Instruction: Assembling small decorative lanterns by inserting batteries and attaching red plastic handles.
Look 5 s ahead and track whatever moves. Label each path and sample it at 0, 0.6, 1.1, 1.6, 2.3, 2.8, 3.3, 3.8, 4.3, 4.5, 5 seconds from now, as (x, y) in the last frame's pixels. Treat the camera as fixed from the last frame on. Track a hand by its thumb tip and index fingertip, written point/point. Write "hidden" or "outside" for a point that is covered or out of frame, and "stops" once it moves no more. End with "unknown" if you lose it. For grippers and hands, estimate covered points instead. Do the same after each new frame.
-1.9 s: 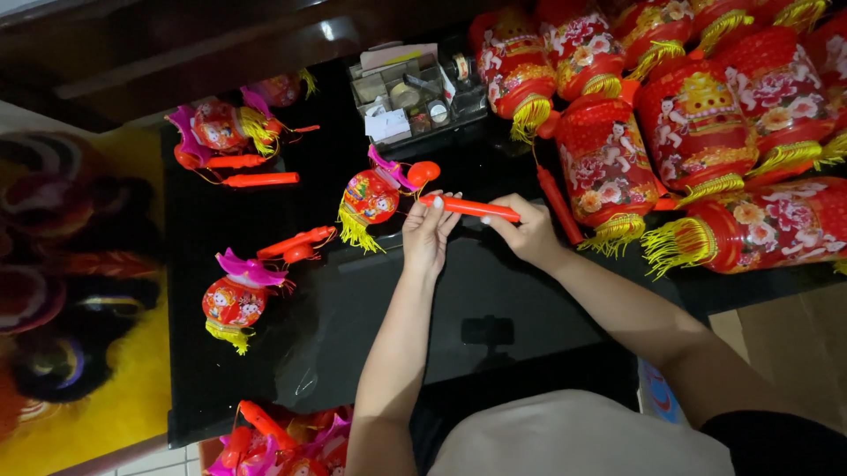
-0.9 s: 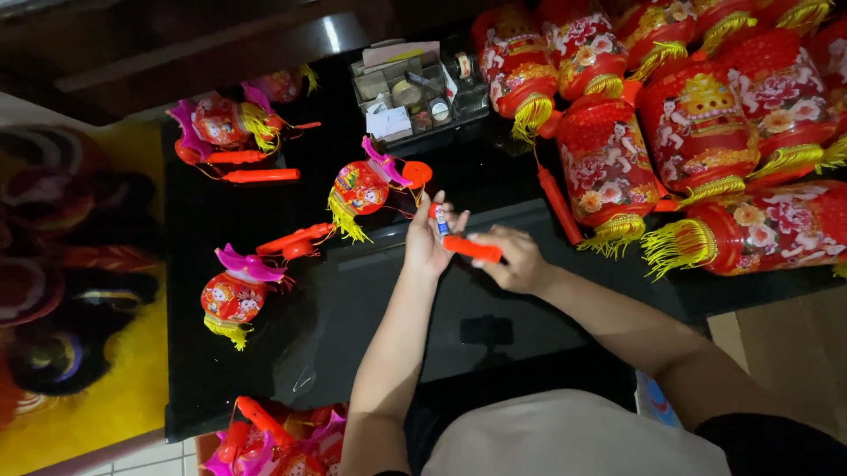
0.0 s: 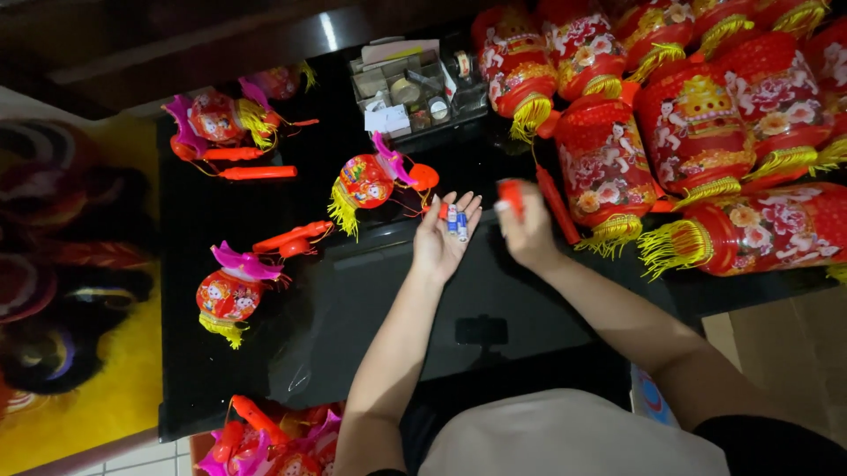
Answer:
red plastic tube handle: (511, 201) (484, 211) (482, 196) (484, 223) (471, 220) stops
blue and white AA battery: (453, 218) (481, 219) (473, 182) (475, 190) stops
blue and white AA battery: (462, 226) hidden hidden (496, 201) stops
right hand: (500, 202)/(507, 198) (473, 222)/(473, 204) (479, 199)/(484, 181) (479, 238)/(483, 225) (480, 225)/(481, 226) (476, 227)/(483, 219) (478, 226)/(481, 230) (480, 230)/(480, 229) (478, 230)/(486, 221) (481, 230)/(480, 229) (482, 226)/(477, 227)

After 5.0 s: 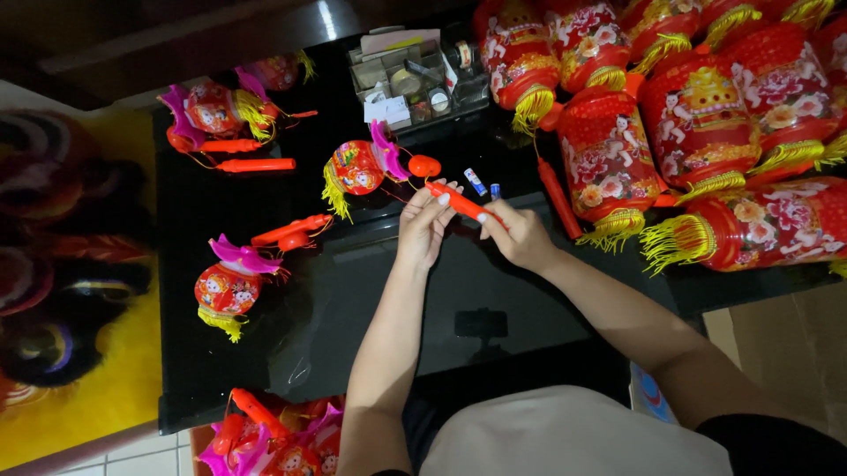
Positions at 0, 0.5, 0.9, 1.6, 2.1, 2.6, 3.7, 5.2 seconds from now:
small red lantern with pink roof and yellow tassel: (360, 167) (360, 167) (369, 169) (461, 317) (371, 351) outside outside hidden
red plastic tube handle: (472, 209) (472, 208) (474, 220) (488, 217) (402, 261) outside outside outside
small red lantern with pink roof and yellow tassel: (228, 287) (228, 287) (228, 287) (228, 287) (228, 287) (228, 287) (228, 287) (478, 213)
red plastic tube handle: (285, 231) (285, 231) (285, 231) (285, 231) hidden hidden hidden (388, 192)
left hand: (449, 197)/(446, 182) (449, 200)/(445, 182) (454, 216)/(449, 189) (462, 353)/(407, 243) (359, 367)/(330, 347) outside outside (385, 207)/(400, 209)
right hand: (481, 218)/(476, 219) (479, 219)/(479, 213) (485, 219)/(475, 222) (491, 243)/(458, 235) (408, 310)/(405, 310) outside unknown

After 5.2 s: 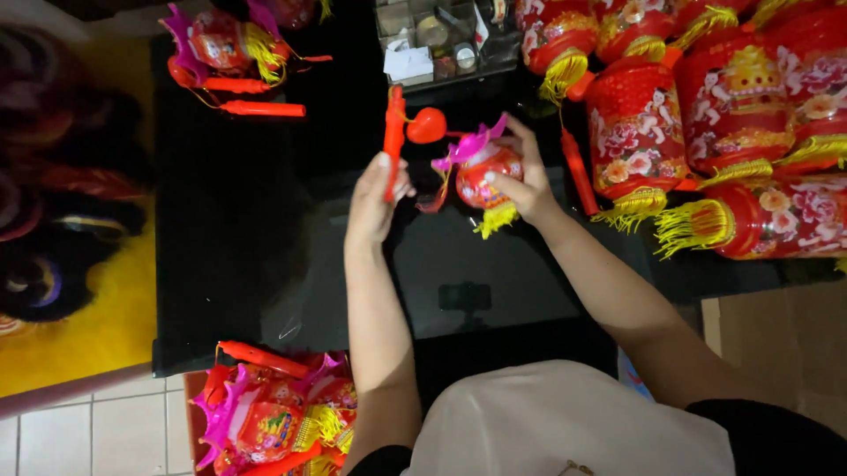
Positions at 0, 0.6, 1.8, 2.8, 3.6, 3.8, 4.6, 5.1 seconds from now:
small red lantern with pink roof and yellow tassel: (487, 177) (463, 177) (399, 200) (412, 201) (421, 202) (421, 203) (421, 203) (394, 184)
red plastic tube handle: (393, 148) (440, 189) (491, 165) (504, 173) (501, 168) (499, 173) (501, 165) (517, 150)
left hand: (390, 163)/(405, 166) (464, 206)/(459, 188) (384, 157)/(404, 132) (399, 153)/(436, 165) (402, 162)/(436, 162) (402, 166)/(434, 158) (401, 167)/(429, 154) (356, 160)/(419, 163)
right hand: (487, 180)/(504, 120) (454, 244)/(455, 186) (499, 197)/(474, 179) (506, 163)/(503, 198) (506, 160)/(500, 192) (502, 164)/(498, 189) (504, 156)/(497, 187) (523, 140)/(505, 166)

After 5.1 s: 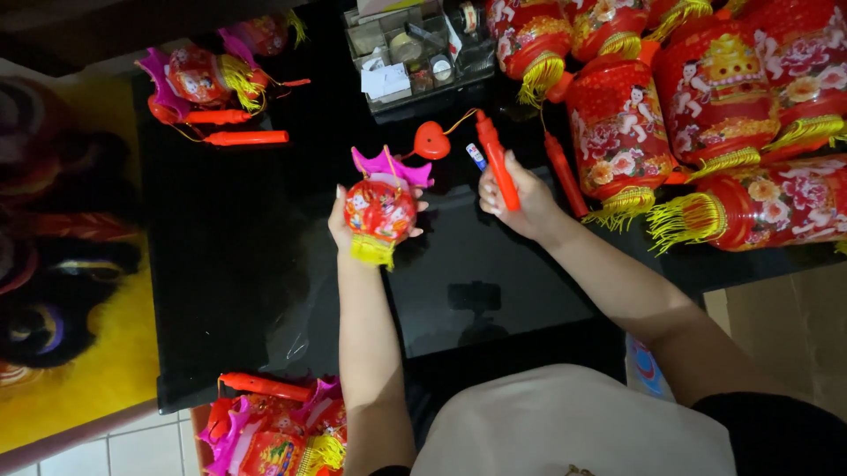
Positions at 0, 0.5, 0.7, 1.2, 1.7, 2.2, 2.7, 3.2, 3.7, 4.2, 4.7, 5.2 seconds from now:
small red lantern with pink roof and yellow tassel: (380, 209) (410, 210) (408, 207) (425, 215) (473, 220) (464, 221) (468, 221) (458, 218) (448, 221) (349, 259) stops
red plastic tube handle: (499, 165) (485, 190) (485, 188) (481, 188) (507, 183) (519, 187) (529, 190) (499, 179) (496, 190) (491, 200) (497, 203) (480, 190)
left hand: (341, 187)/(404, 183) (368, 202)/(392, 178) (376, 206)/(399, 180) (406, 218)/(423, 185) (469, 243)/(441, 167) (463, 274)/(457, 227) (479, 255)/(447, 186) (422, 187)/(446, 186) (403, 189)/(430, 187) (382, 225)/(345, 208) (479, 189)/(484, 160) (459, 186)/(464, 167)
right hand: (506, 153)/(490, 180) (488, 190)/(480, 194) (487, 191)/(477, 195) (482, 202)/(472, 192) (486, 188)/(488, 177) (507, 191)/(514, 168) (494, 195)/(500, 175) (501, 168)/(487, 175) (497, 177)/(478, 186) (487, 179)/(473, 192) (488, 186)/(481, 194) (476, 200)/(476, 194)

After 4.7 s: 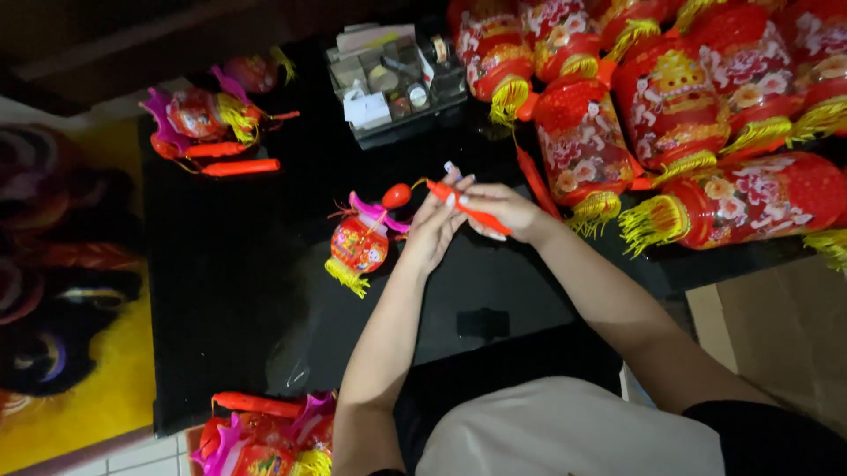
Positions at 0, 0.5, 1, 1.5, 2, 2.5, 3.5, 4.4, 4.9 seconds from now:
red plastic tube handle: (474, 213) (456, 202) (451, 197) (447, 197) (445, 201) (441, 214) (438, 208) (411, 211) (422, 213)
left hand: (454, 200)/(459, 174) (437, 199)/(441, 181) (420, 193)/(424, 180) (411, 189)/(416, 179) (411, 186)/(414, 188) (404, 184)/(415, 196) (385, 184)/(408, 193) (400, 187)/(400, 196) (415, 186)/(414, 197)
right hand: (465, 197)/(459, 205) (452, 211)/(452, 205) (453, 206)/(448, 195) (454, 202)/(454, 196) (454, 203)/(460, 206) (439, 227)/(440, 208) (451, 213)/(460, 219) (448, 182)/(455, 150) (448, 174)/(451, 160)

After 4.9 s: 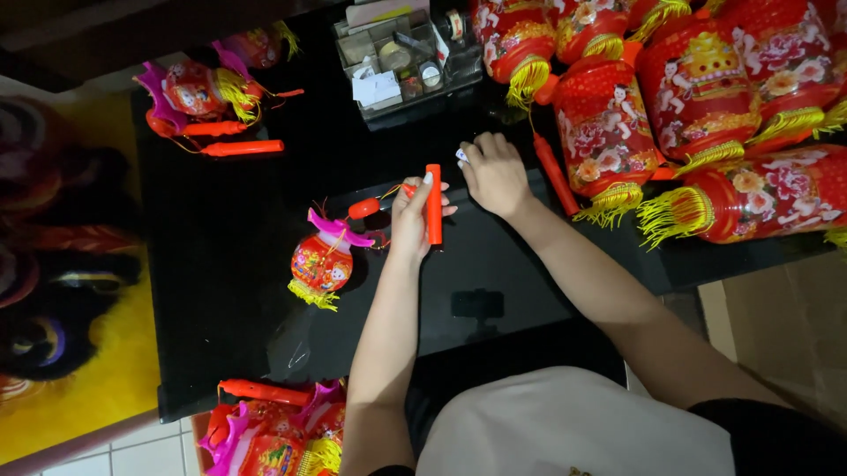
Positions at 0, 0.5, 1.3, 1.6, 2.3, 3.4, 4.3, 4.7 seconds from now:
blue and white AA battery: hidden hidden hidden hidden (503, 196) (508, 183) (474, 159) (485, 174)
red plastic tube handle: (434, 205) (439, 207) (440, 207) (442, 208) (454, 215) (446, 209) (451, 211) (455, 215)
left hand: (428, 177)/(426, 187) (434, 178)/(431, 189) (437, 180)/(432, 189) (442, 184)/(433, 191) (467, 203)/(442, 199) (459, 193)/(436, 195) (463, 196)/(441, 197) (472, 205)/(448, 202)
right hand: (461, 163)/(464, 149) (463, 160)/(465, 145) (465, 158)/(464, 145) (468, 158)/(472, 140) (479, 154)/(482, 143) (501, 130)/(479, 145) (474, 159)/(468, 152) (475, 180)/(472, 170)

